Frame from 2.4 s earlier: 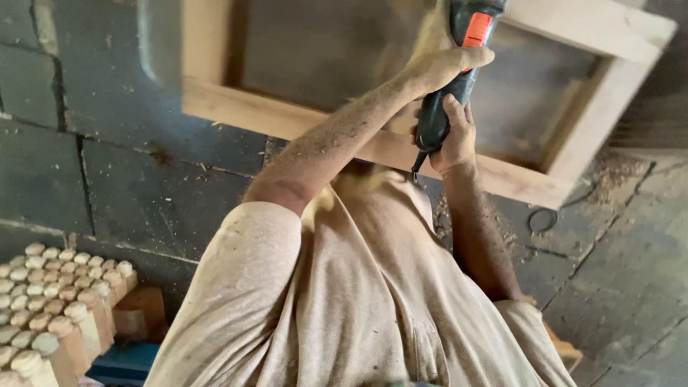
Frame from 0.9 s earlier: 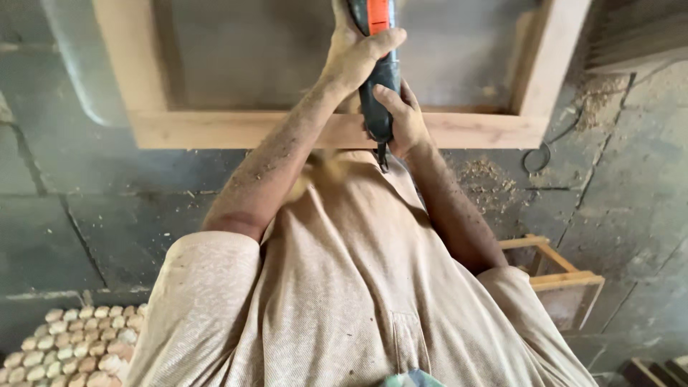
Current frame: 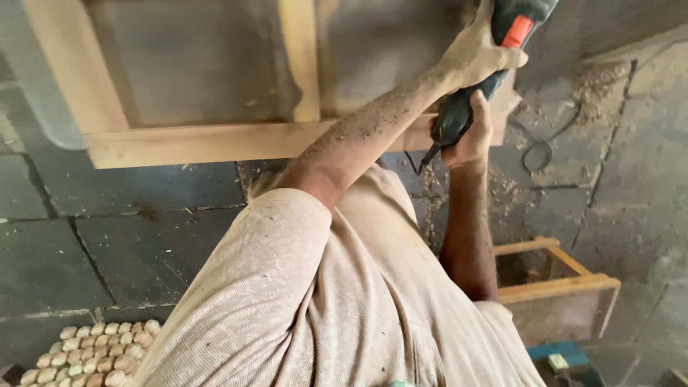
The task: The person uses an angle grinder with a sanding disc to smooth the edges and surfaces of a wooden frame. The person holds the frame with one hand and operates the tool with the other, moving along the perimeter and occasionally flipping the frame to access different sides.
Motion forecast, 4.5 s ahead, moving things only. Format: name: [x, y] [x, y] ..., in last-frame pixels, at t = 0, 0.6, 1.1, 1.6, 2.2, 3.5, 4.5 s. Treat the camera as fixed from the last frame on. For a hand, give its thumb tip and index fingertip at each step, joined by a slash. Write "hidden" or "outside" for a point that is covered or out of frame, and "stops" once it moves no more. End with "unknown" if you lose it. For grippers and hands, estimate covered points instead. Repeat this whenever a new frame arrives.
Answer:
dark angle grinder with orange switch: [507, 41] [243, 13] [172, 25] [158, 110] [218, 104] [185, 43] [218, 199]
left hand: [522, 56]/outside outside outside/[169, 2] [156, 102]/[112, 89] [224, 94]/[154, 86] [186, 26]/[195, 26] [232, 198]/[170, 183]
right hand: [480, 92]/[451, 92] [253, 54]/[259, 48] [181, 57]/[192, 58] [199, 154]/[209, 132] [261, 144]/[264, 125] [216, 94]/[221, 88] [261, 235]/[270, 192]

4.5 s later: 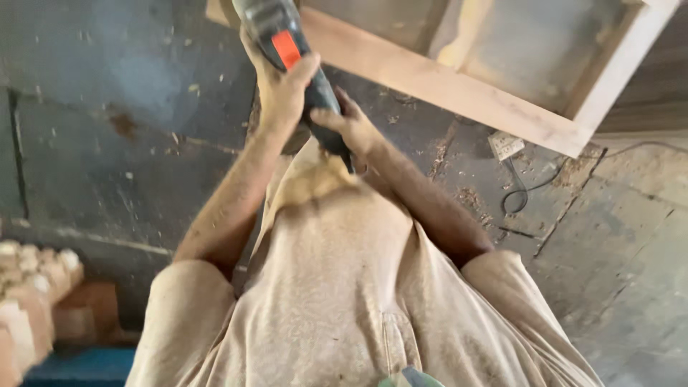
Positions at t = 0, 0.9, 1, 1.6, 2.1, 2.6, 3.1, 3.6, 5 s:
dark angle grinder with orange switch: [289, 59] [578, 157] [589, 163] [517, 161] [313, 91] [300, 89] [480, 156] [515, 184] [503, 183]
left hand: [316, 56]/[248, 16] [594, 174]/[580, 121] [602, 181]/[582, 124] [532, 175]/[498, 118] [332, 96]/[279, 52] [323, 92]/[268, 50] [506, 170]/[485, 109] [529, 201]/[509, 143] [515, 199]/[516, 137]
right hand: [318, 116]/[328, 87] [558, 191]/[533, 183] [570, 192]/[544, 184] [500, 197]/[478, 191] [328, 143]/[330, 124] [318, 140]/[316, 121] [461, 197]/[457, 182] [495, 216]/[480, 204] [475, 209]/[466, 199]

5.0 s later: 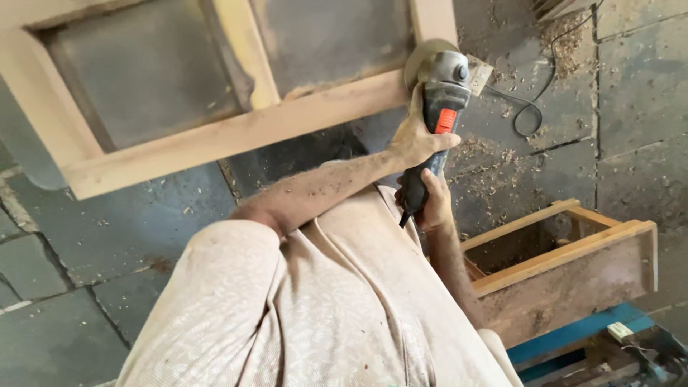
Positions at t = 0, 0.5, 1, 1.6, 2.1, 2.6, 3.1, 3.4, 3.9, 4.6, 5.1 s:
dark angle grinder with orange switch: [439, 127] [411, 11] [393, 2] [431, 111] [465, 175] [431, 28] [455, 84] [454, 125] [457, 192] [466, 164] [458, 36]
left hand: [457, 138]/[418, 73] [432, 25]/outside [411, 5]/outside [453, 118]/[419, 54] [480, 193]/[448, 122] [452, 28]/[436, 22] [477, 94]/[450, 29] [475, 135]/[443, 65] [469, 208]/[444, 138] [480, 177]/[456, 106] [476, 40]/[455, 12]
right hand: [425, 172]/[419, 161] [401, 68]/[403, 48] [386, 52]/[379, 46] [423, 155]/[417, 143] [448, 214]/[435, 197] [421, 75]/[414, 63] [440, 132]/[428, 120] [441, 168]/[431, 153] [438, 227]/[427, 209] [445, 195]/[434, 180] [442, 83]/[425, 79]

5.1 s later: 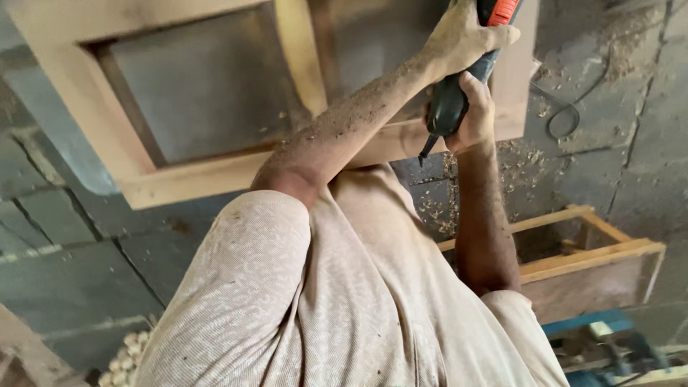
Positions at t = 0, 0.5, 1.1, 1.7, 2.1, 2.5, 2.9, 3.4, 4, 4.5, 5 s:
dark angle grinder with orange switch: [495, 24] [363, 17] [369, 75] [366, 137] [400, 167] [384, 110] [354, 14] [354, 98] [389, 181] [399, 164] [388, 52]
left hand: [513, 31]/outside [388, 4]/[376, 3] [388, 79]/[337, 31] [385, 139]/[333, 97] [414, 176]/[367, 125] [404, 119]/[355, 66] [381, 11]/outside [373, 99]/[319, 56] [408, 190]/[350, 149] [418, 175]/[363, 126] [410, 50]/[367, 21]
right hand: [467, 77]/[449, 68] [360, 69]/[357, 54] [368, 131]/[363, 115] [374, 182]/[368, 166] [401, 209]/[396, 184] [387, 164]/[383, 146] [353, 81]/[347, 68] [364, 156]/[361, 136] [401, 225]/[395, 194] [407, 210]/[402, 183] [391, 116]/[386, 97]

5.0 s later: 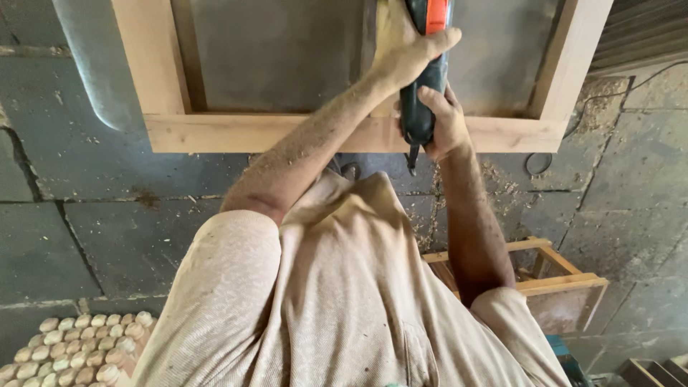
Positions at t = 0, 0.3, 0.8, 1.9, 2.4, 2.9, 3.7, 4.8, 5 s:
dark angle grinder with orange switch: [432, 28] [426, 71] [402, 147] [510, 262] [514, 267] [515, 243] [402, 163] [404, 56] [398, 60]
left hand: [452, 31]/outside [451, 78]/[384, 14] [422, 153]/[363, 100] [413, 116]/[398, 68] unknown
right hand: [424, 89]/[416, 74] [418, 129]/[409, 112] [401, 196]/[395, 174] [485, 293]/[470, 266] [484, 302]/[472, 274] [487, 282]/[478, 255] [400, 211]/[393, 180] [394, 108]/[388, 91] [391, 114]/[386, 95]

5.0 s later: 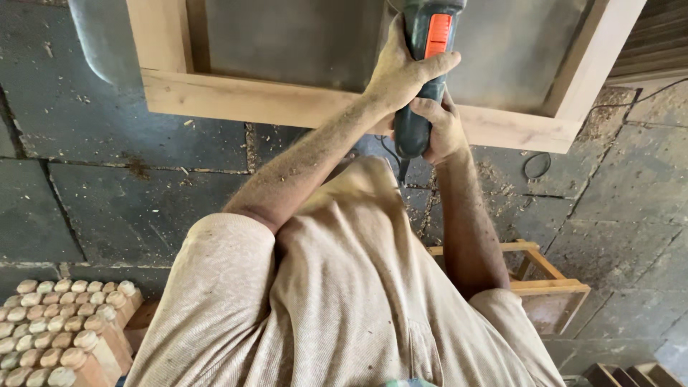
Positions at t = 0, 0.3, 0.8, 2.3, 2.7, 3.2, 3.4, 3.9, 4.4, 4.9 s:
dark angle grinder with orange switch: [430, 46] [423, 58] [413, 89] [431, 153] [464, 37] [435, 66] [424, 90] [401, 145] [422, 193] [438, 105]
left hand: [454, 60]/[421, 16] [447, 68]/[417, 29] [435, 97]/[406, 61] [451, 173]/[429, 128] [486, 48]/[467, 16] [457, 78]/[424, 35] [444, 100]/[413, 59] [421, 155]/[396, 118] [440, 212]/[413, 167] [460, 120]/[429, 74]
right hand: [417, 102]/[411, 83] [412, 113]/[404, 94] [403, 142]/[397, 122] [421, 196]/[419, 164] [444, 93]/[434, 81] [420, 122]/[417, 101] [412, 143]/[408, 121] [397, 191]/[394, 163] [413, 238]/[409, 201] [427, 163]/[421, 129]

